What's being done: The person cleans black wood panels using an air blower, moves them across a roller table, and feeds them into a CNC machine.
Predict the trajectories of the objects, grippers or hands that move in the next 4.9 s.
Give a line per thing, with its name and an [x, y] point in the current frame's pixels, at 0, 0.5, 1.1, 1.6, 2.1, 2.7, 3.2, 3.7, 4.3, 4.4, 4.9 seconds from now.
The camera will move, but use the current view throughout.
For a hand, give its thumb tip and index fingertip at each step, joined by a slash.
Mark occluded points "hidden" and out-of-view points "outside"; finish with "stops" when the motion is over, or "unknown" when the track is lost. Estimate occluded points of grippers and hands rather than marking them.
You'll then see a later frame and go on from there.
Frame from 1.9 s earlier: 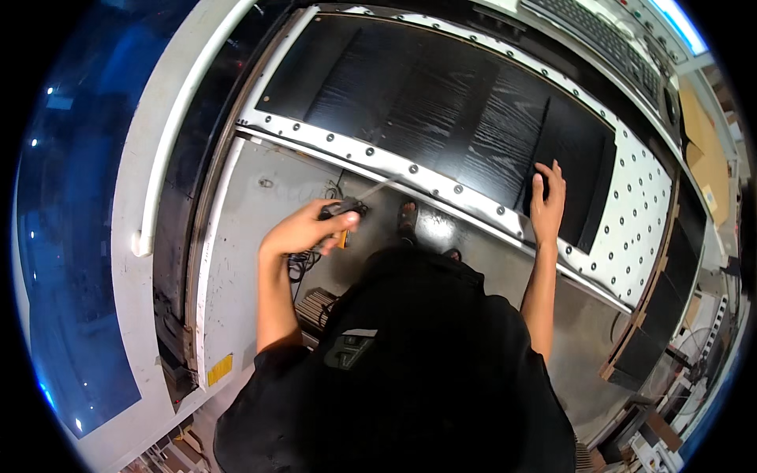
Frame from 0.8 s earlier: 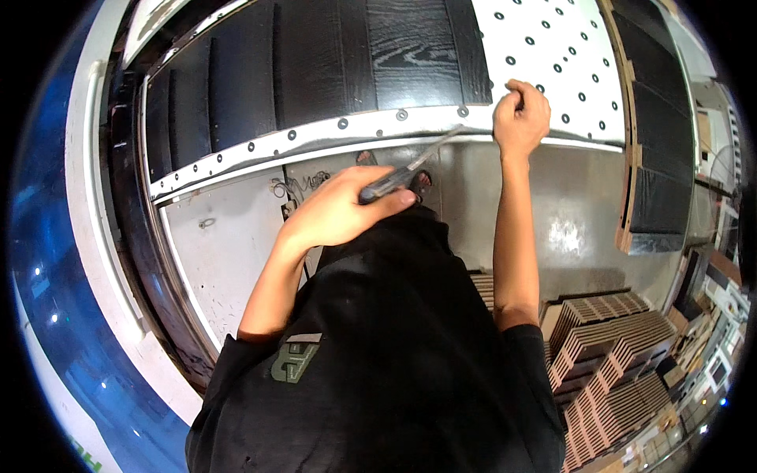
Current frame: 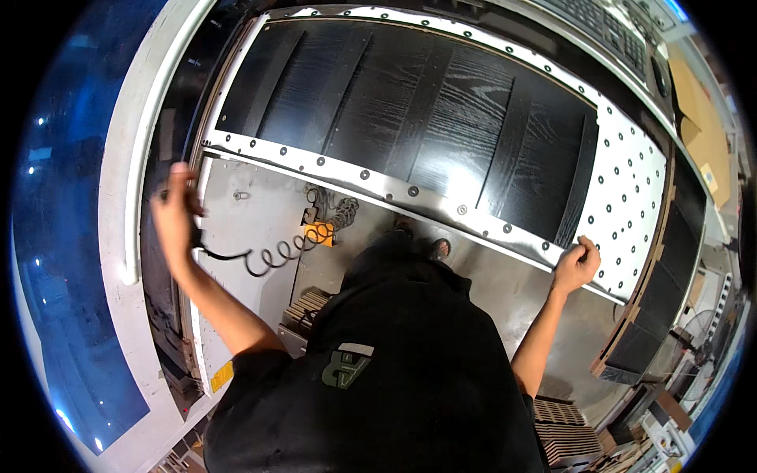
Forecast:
black air blow gun with coiled hose: [183, 203] [117, 214] stops
black wood panel with cross battens: [414, 116] [414, 116] [412, 127] [442, 175] [492, 179] [577, 270] [619, 294] [645, 268] [670, 257] stops
left hand: [179, 167]/[194, 181] [118, 197]/[123, 198] [277, 111]/[253, 96] [290, 129]/[267, 115] [320, 152]/[290, 138] [588, 182]/[584, 154] [670, 239]/[679, 225] [571, 206]/[582, 177] [488, 178]/[477, 149] [489, 174]/[478, 147] [407, 305]/[388, 303]
right hand: [583, 248]/[582, 240] [591, 229]/[592, 226] [562, 217]/[584, 218] [566, 287]/[575, 291] [613, 307]/[619, 302] [576, 419]/[583, 421] [565, 416]/[568, 418] [605, 370]/[609, 373] [646, 259]/[661, 258] [594, 195]/[610, 175] [449, 161]/[442, 135]

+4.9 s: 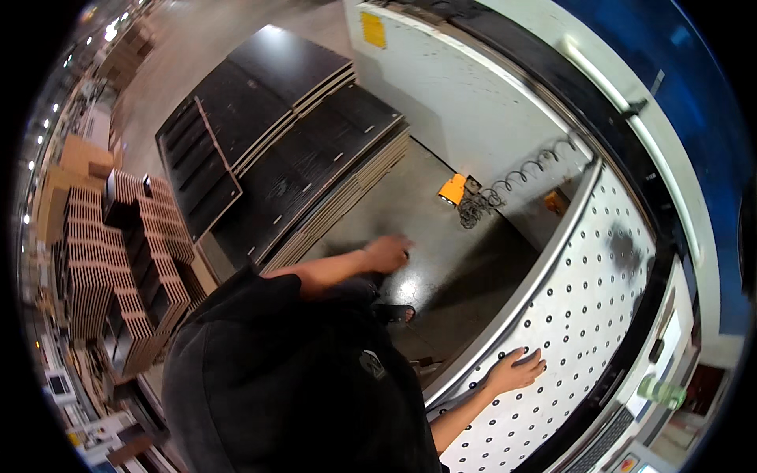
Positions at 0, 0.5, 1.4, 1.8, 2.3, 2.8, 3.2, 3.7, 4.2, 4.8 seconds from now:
black wood panel with cross battens: [198, 163] [198, 163] [214, 161] [210, 182] [235, 177] [315, 145] [420, 231] [443, 372] [509, 368] [548, 354]
left hand: [406, 264]/[413, 246] [278, 250]/[275, 254] [242, 234]/[247, 244] [236, 280]/[259, 291] [211, 229]/[226, 234] [260, 159]/[272, 166] [358, 160]/[360, 174] [447, 266]/[456, 262] [453, 244]/[485, 244] [498, 283]/[525, 285]
right hand: [523, 352]/[541, 353] [532, 355]/[540, 358] [284, 153]/[293, 146] [264, 171]/[275, 183] [264, 165]/[281, 172] [344, 174]/[358, 189] [405, 302]/[400, 307] [370, 385]/[365, 375] [465, 288]/[460, 283] [406, 467]/outside

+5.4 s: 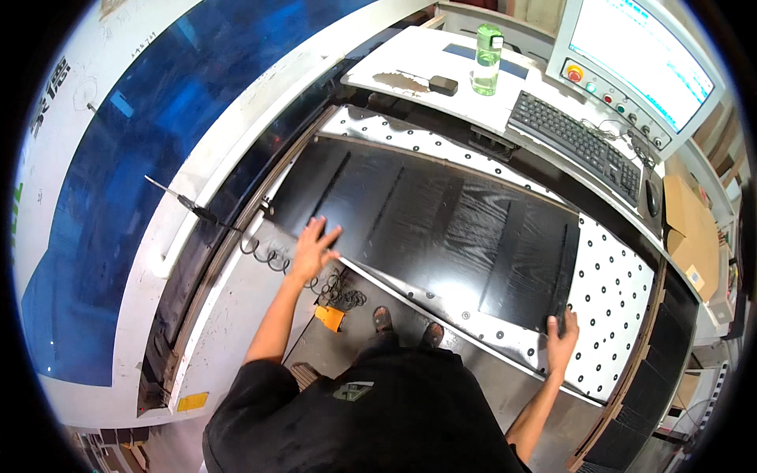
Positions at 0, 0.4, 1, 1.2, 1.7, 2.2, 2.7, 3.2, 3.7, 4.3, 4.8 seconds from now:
black wood panel with cross battens: [426, 225] [396, 180] [387, 157] [389, 148] [400, 152] [396, 156] [386, 148] [393, 155] [371, 146] [360, 156] [360, 156]
left hand: [340, 255]/[338, 229] [351, 211]/[322, 199] [347, 188]/[320, 176] unknown
right hand: [551, 320]/[564, 310] [485, 290]/[510, 266] [468, 265]/[492, 241] [458, 261]/[483, 235] [457, 264]/[483, 230] [457, 263]/[476, 229] [456, 255]/[479, 228] [454, 257]/[477, 229] [456, 255]/[480, 227] [433, 294]/[455, 279] [433, 378]/[438, 366]

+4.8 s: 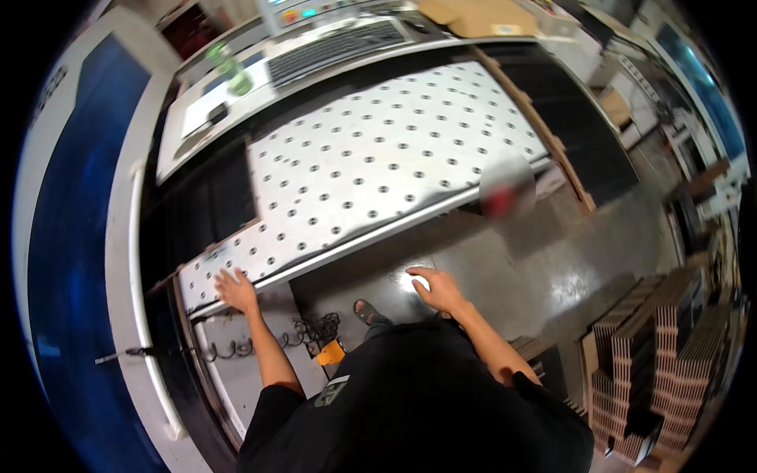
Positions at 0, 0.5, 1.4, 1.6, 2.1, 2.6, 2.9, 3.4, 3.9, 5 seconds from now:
black wood panel with cross battens: [562, 116] [562, 116] [566, 135] [565, 134] [567, 134] [580, 163] [586, 189] [580, 197] [603, 228] [658, 338]
small stack of black wood panels: hidden hidden [570, 137] [570, 138] [574, 140] [588, 170] hidden hidden hidden hidden
left hand: [239, 267]/[223, 268] [383, 219]/[357, 207] [517, 97]/[490, 88] [520, 98]/[493, 89] [525, 94]/[495, 86] [503, 87]/[489, 75] [508, 76]/[492, 64] [517, 54]/[502, 49] [600, 85]/[583, 75] [682, 240]/[675, 230]
right hand: [417, 282]/[411, 272] [506, 285]/[502, 276] [608, 198]/[599, 214] [601, 193]/[595, 215] [602, 189]/[594, 202] [629, 232]/[618, 233] [638, 271]/[624, 269] [627, 298]/[614, 293] [622, 310]/[603, 304] [639, 410]/[624, 406]

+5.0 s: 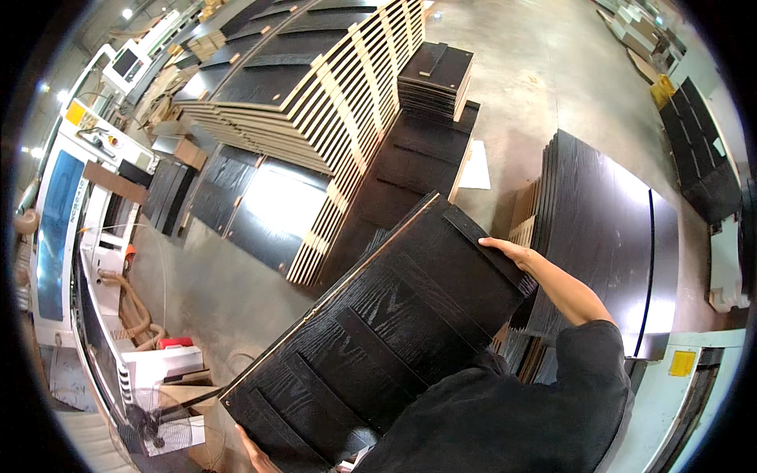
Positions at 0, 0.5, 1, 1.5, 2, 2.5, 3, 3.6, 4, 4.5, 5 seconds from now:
black wood panel with cross battens: [373, 337] [429, 170] [434, 147] [431, 155] [419, 171] [405, 157] [397, 164] [404, 159] [387, 184] [386, 217] [373, 230]
left hand: [249, 434]/[243, 422] [296, 350]/[305, 362] [325, 326]/[333, 336] [344, 337]/[338, 350] [378, 372]/[384, 365] [373, 358]/[378, 340] [359, 359]/[372, 366] [346, 340]/[356, 350] [358, 338]/[369, 340] [396, 345]/[395, 325] [393, 329]/[404, 317]
right hand: [481, 241]/[477, 256] [487, 148]/[489, 165] [484, 136]/[489, 151] [506, 147]/[516, 144] [499, 180]/[499, 198] [469, 157]/[463, 167] [467, 155]/[466, 168] [467, 155]/[466, 173] [474, 160]/[472, 177] [460, 203]/[446, 220] [450, 199]/[450, 222]

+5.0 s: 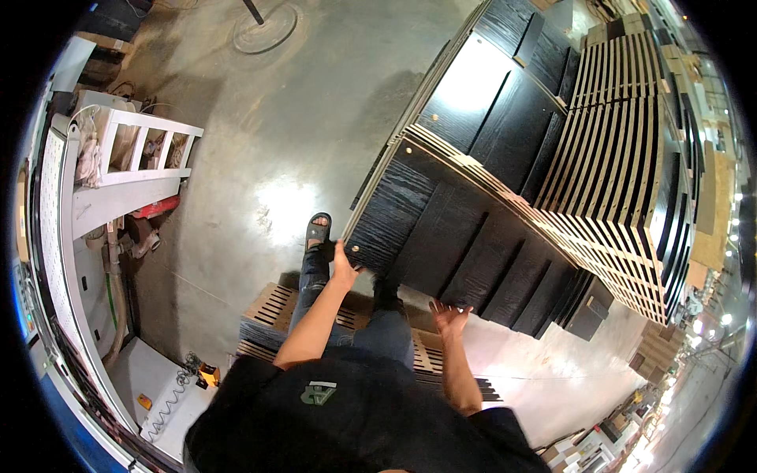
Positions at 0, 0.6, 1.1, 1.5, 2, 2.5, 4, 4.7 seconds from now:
left hand: [337, 237]/[349, 242] [209, 253]/[214, 255] [220, 210]/[225, 214] [249, 45]/[252, 52] [291, 28]/[292, 35] outside outside unknown
right hand: [473, 304]/[447, 295] [402, 260]/[394, 269] [397, 271]/[377, 280] [370, 237]/[363, 253] [419, 35]/[413, 42] outside outside unknown

